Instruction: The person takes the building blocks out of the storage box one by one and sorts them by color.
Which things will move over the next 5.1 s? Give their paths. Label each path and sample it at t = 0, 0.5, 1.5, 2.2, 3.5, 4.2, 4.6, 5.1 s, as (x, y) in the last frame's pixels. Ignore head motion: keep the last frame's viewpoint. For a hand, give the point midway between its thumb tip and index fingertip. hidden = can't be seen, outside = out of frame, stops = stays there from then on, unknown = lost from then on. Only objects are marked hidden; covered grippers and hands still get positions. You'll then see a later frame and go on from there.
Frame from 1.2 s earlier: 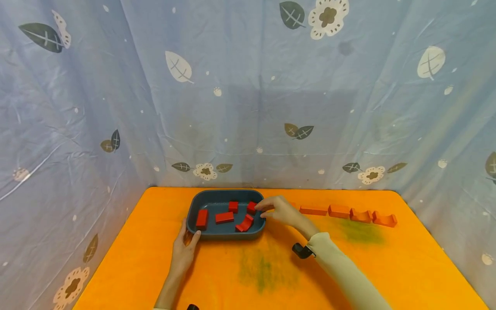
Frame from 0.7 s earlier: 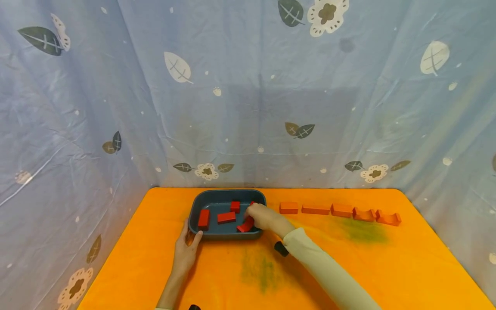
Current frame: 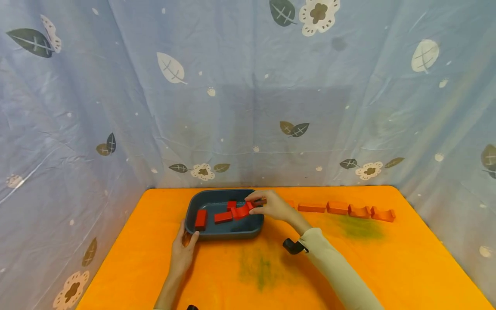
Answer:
red arch block: (242, 211) (274, 210) (284, 224) hidden (283, 224) stops
red cube block: (250, 206) (250, 206) (250, 206) (250, 206) (252, 206) (295, 210) (299, 220) (300, 224)
right hand: (248, 209) (280, 209) (287, 222) (245, 207) (249, 207) (294, 210) (300, 221) (300, 224)

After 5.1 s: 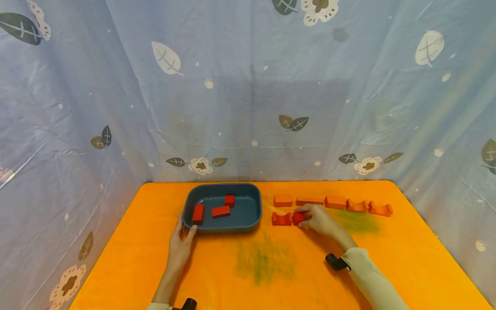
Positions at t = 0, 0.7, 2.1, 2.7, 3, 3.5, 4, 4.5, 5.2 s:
red cube block: (229, 201) (229, 201) (229, 201) (234, 199) (250, 199) (287, 199) (311, 208) (311, 219) (311, 220)
right hand: (298, 219) (284, 206) (231, 201) (236, 197) (254, 197) (290, 198) (314, 210) (315, 221) (300, 208)

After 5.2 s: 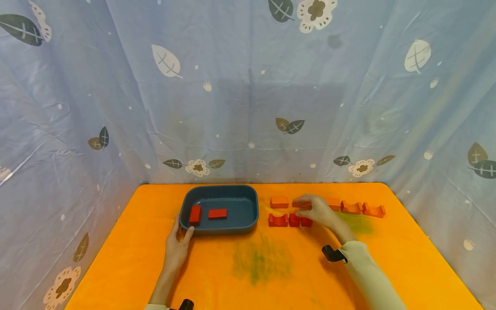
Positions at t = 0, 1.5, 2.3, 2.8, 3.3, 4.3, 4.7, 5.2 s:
flat red rectangular block: (218, 214) (218, 213) (243, 201) (293, 201) (329, 219) (326, 221) stops
right hand: (296, 209) (224, 214) (247, 199) (299, 200) (337, 217) (332, 221) (319, 208) (268, 202)

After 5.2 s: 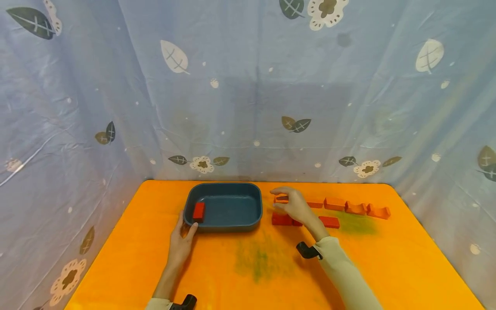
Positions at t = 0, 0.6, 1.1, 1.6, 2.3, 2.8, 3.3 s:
thick red rectangular block: (199, 212) (199, 212) (199, 212) (200, 214) (213, 204) (248, 202) (294, 204)
right hand: (273, 201) (219, 205) (202, 209) (204, 215) (216, 203) (252, 200) (300, 202)

